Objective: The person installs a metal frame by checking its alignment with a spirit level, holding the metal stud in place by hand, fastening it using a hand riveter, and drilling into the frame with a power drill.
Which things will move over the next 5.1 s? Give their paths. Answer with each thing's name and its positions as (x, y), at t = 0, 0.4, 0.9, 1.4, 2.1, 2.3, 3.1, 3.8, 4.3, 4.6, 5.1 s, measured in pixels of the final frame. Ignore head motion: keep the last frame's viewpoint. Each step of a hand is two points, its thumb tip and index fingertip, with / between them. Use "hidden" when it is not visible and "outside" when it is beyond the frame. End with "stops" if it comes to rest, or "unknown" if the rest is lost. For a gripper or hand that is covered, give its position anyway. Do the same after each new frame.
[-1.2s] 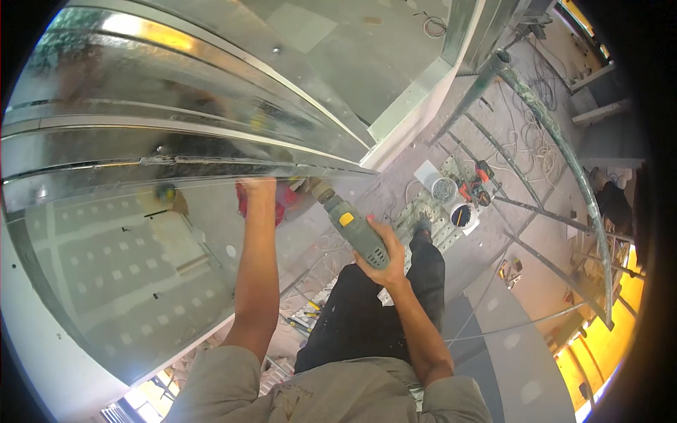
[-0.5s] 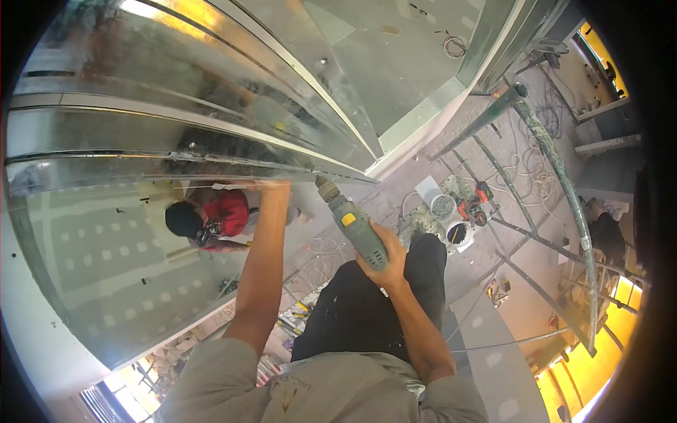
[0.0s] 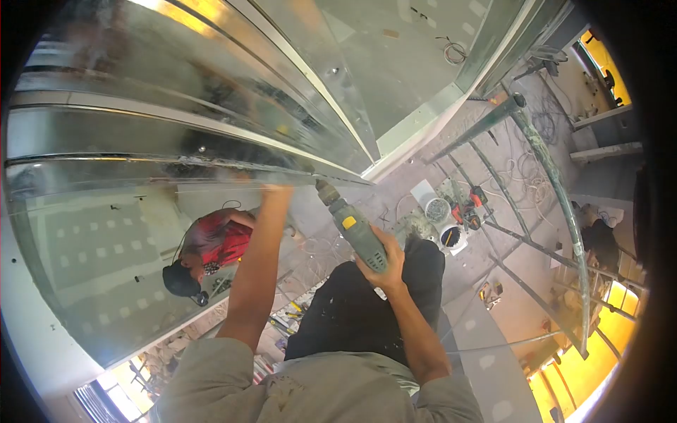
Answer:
grey power drill with yellow switch: (354, 228) (358, 235) (358, 229) (355, 233) (336, 308) (315, 321) (298, 320) (304, 311) (303, 308) (299, 309) (295, 292)
left hand: (247, 153)/(262, 133) (243, 152)/(256, 134) (245, 148)/(256, 129) (244, 148)/(258, 131) (181, 135)/(212, 108) (185, 123)/(218, 100) (170, 142)/(195, 102) (171, 134)/(201, 95) (165, 135)/(198, 100) (171, 133)/(202, 98) (177, 133)/(204, 97)
right hand: (360, 253)/(375, 227) (362, 260)/(379, 237) (364, 254)/(378, 227) (362, 259)/(377, 234) (342, 354)/(381, 315) (326, 373)/(370, 334) (312, 367)/(353, 335) (316, 356)/(353, 326) (317, 356)/(356, 321) (316, 355)/(351, 325) (311, 345)/(346, 309)

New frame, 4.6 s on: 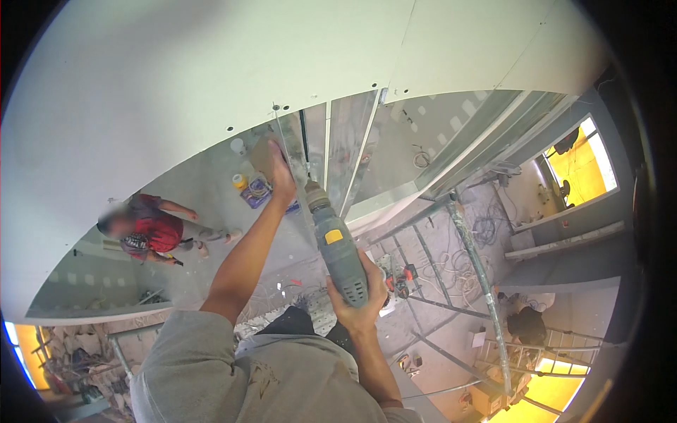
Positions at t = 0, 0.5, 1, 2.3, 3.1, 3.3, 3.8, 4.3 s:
grey power drill with yellow switch: (336, 245) (335, 238) (353, 273) (260, 277) (246, 266) (246, 266) (261, 264) (252, 254)
black and yellow hand riveter: (172, 260) (172, 260) (172, 260) (172, 260) (172, 260) (227, 286) (246, 337) (257, 339)
left hand: (271, 142)/(287, 132) (270, 144)/(286, 132) (257, 145)/(274, 132) (242, 298)/(235, 299) (221, 285)/(205, 295) (221, 284)/(211, 291) (255, 341)/(245, 338) (264, 344)/(256, 337)
right hand: (332, 281)/(363, 252) (331, 275)/(359, 246) (343, 305)/(372, 280) (255, 288)/(258, 268) (241, 273)/(247, 259) (239, 271)/(245, 257) (254, 261)/(269, 256) (252, 260)/(253, 258)

